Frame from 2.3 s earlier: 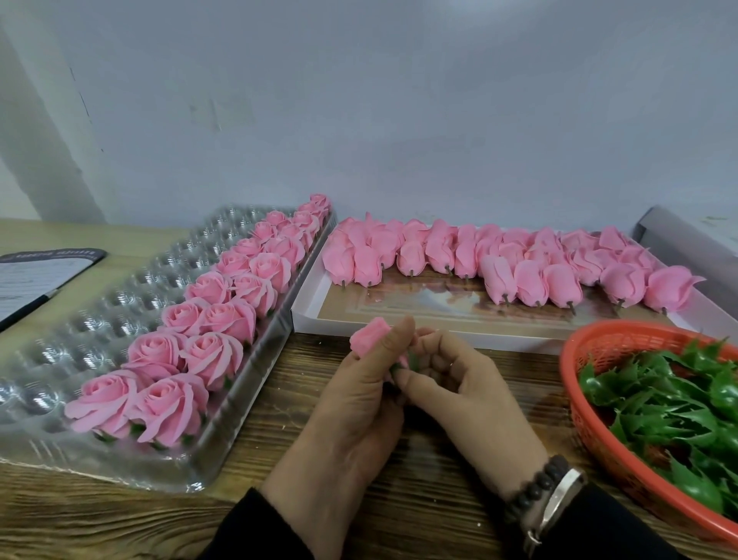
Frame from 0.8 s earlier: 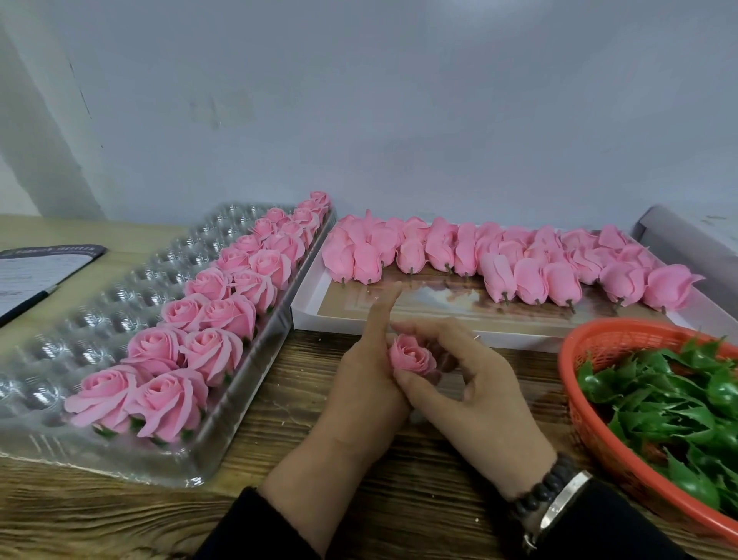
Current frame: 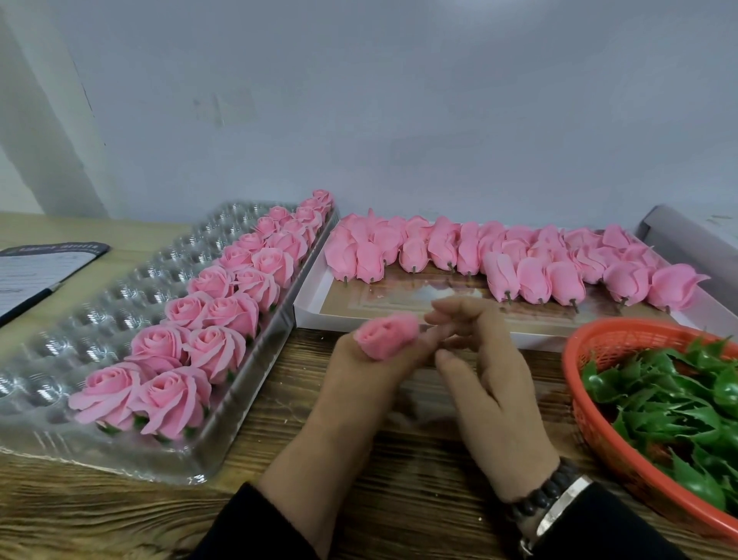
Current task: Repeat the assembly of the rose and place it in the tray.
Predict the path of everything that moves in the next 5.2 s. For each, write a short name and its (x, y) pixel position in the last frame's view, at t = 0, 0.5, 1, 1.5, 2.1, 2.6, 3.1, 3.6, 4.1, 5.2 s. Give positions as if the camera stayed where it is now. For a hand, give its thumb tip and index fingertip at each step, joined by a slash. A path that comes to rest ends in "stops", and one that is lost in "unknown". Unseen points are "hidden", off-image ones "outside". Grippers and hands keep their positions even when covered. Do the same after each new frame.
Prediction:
pink foam rose: (386, 336) (375, 332) (387, 337) (431, 376) (431, 361) (417, 363) (434, 363) (444, 360) (441, 372) (430, 359)
left hand: (454, 350)/(450, 344) (445, 329)/(445, 321) (440, 340)/(438, 336) (463, 371)/(479, 366) (459, 363)/(468, 368) (462, 360)/(473, 362) (463, 369)/(473, 372) (443, 347)/(481, 360) (471, 386)/(479, 403) (472, 372)/(485, 366)
right hand: (429, 358)/(424, 314) (387, 380)/(393, 348) (424, 364)/(401, 332) (438, 327)/(396, 315) (384, 385)/(391, 338) (417, 336)/(395, 304) (385, 387)/(380, 324) (397, 345)/(384, 302) (390, 381)/(377, 332) (391, 388)/(394, 307)

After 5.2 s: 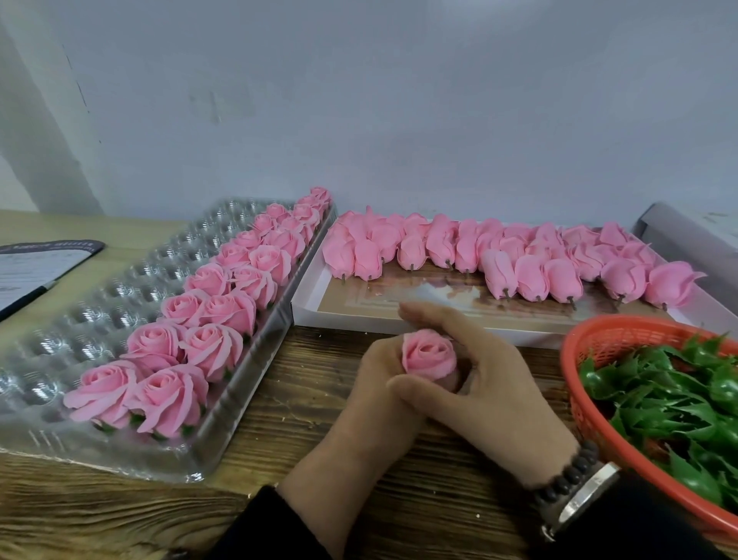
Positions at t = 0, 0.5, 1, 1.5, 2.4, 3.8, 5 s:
pink foam rose: (428, 356) (428, 356) (428, 357) hidden hidden hidden (449, 384)
left hand: (470, 369)/(484, 363) (471, 396)/(490, 364) (461, 360)/(466, 365) (450, 386)/(459, 350) (442, 357)/(466, 343) (465, 419)/(476, 423) (462, 396)/(481, 415)
right hand: (389, 385)/(392, 304) (393, 351)/(365, 352) (397, 382)/(391, 307) (391, 361)/(361, 361) (403, 335)/(377, 337) (396, 363)/(358, 370) (396, 371)/(366, 354)

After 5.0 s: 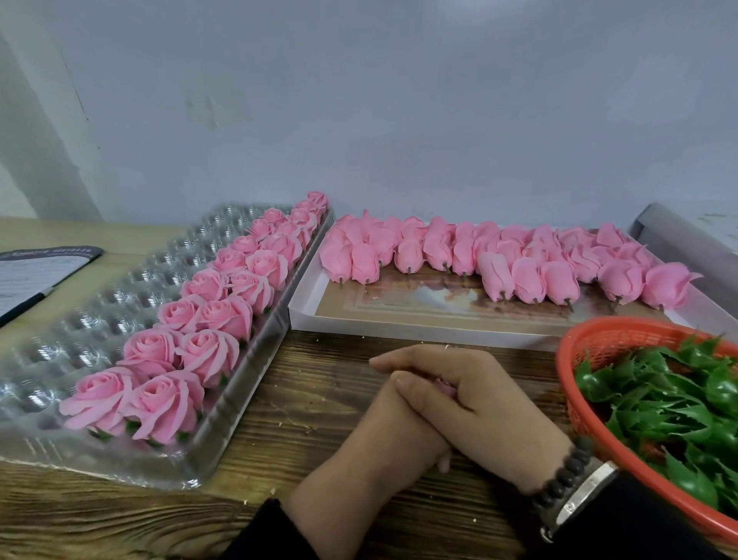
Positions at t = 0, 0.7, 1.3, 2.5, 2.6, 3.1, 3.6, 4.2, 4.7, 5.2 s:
pink foam rose: (445, 388) (424, 373) (405, 359) (404, 331) (400, 334) (398, 316) (280, 127) (282, 188) hidden hidden
left hand: (458, 400)/(478, 419) (446, 370)/(457, 340) (449, 351)/(452, 369) (442, 344)/(402, 290) (441, 345)/(411, 290) (426, 329)/(420, 320) (294, 136)/(286, 131) (282, 204)/(276, 201) (274, 215)/(282, 217) (323, 149)/(323, 153)
right hand: (392, 376)/(361, 359) (404, 354)/(369, 348) (423, 340)/(391, 308) (401, 368)/(402, 346) (398, 371)/(399, 348) (390, 368)/(395, 325) (387, 377)/(396, 343) (398, 365)/(409, 363) (405, 355)/(399, 313) (384, 378)/(384, 388)

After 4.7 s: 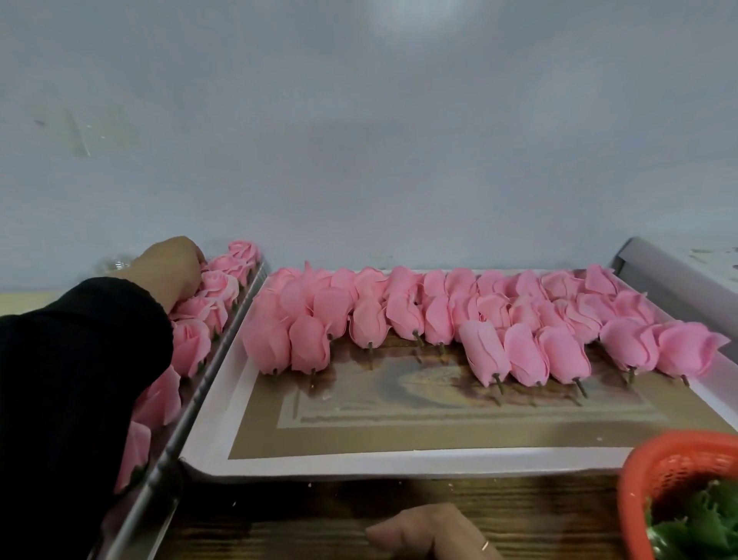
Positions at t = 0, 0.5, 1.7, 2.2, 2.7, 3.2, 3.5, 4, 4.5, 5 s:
pink foam rose: (484, 352) (484, 352) (471, 339) (381, 515) outside outside outside outside outside outside
left hand: (180, 274)/(195, 272) (237, 189)/(239, 192) (478, 339)/(437, 311) (408, 556)/(350, 452) outside/(401, 524) outside/(380, 443) outside/(377, 453) outside/(423, 540) outside/(420, 546) outside/(420, 520)
right hand: outside/(366, 511) outside (448, 531)/(446, 550) (450, 536)/(399, 504) outside/(390, 522) outside outside outside/(404, 549) outside outside

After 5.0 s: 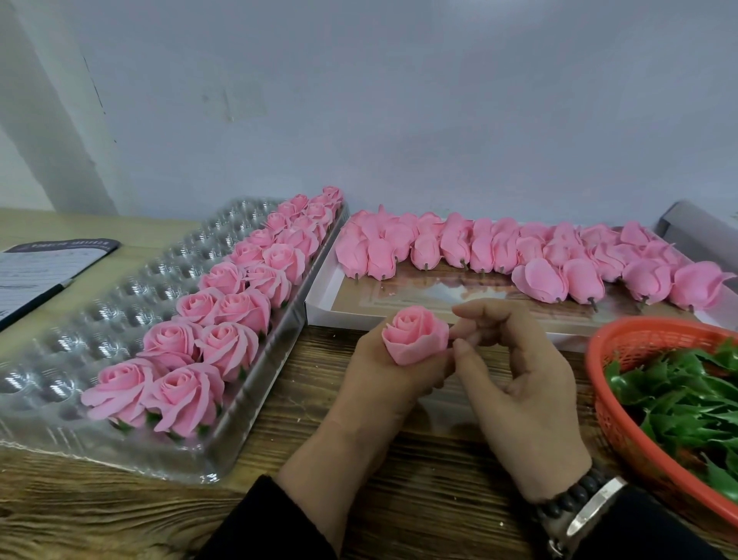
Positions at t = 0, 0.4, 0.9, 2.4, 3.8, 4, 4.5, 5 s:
pink foam rose: (415, 335) (425, 342) (419, 340) (411, 343) (389, 329) (372, 324) (388, 344) (388, 338)
left hand: (468, 352)/(452, 331) (462, 357)/(449, 336) (472, 362)/(461, 340) (448, 357)/(421, 289) (454, 340)/(444, 343) (445, 321)/(435, 323) (451, 330)/(437, 342) (424, 310)/(435, 343)
right hand: (450, 348)/(450, 317) (431, 351)/(444, 354) (442, 341)/(448, 321) (412, 362)/(413, 320) (457, 360)/(447, 326) (403, 387)/(409, 368) (404, 384)/(405, 396) (409, 375)/(410, 383)

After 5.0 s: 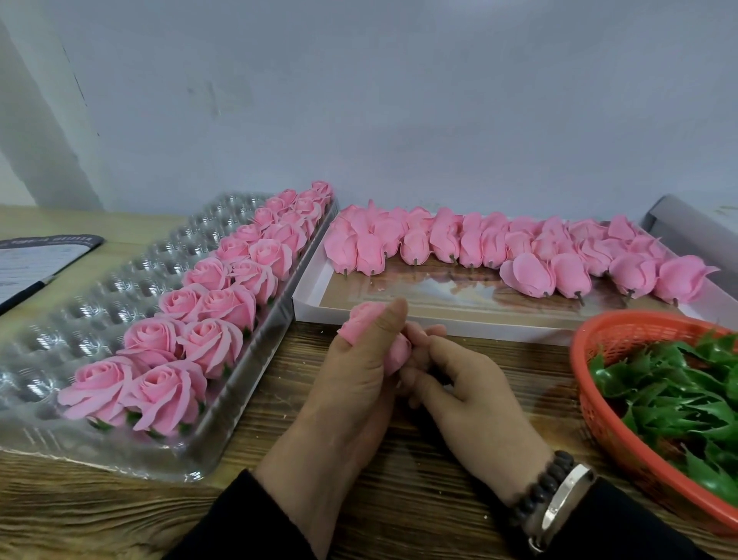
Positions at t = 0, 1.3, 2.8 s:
pink foam rose: (374, 334) (383, 336) (417, 344)
left hand: (409, 305)/(421, 338) (434, 350)/(401, 322) (411, 333)/(414, 330)
right hand: (395, 371)/(397, 378) (407, 356)/(409, 325) (392, 381)/(398, 299)

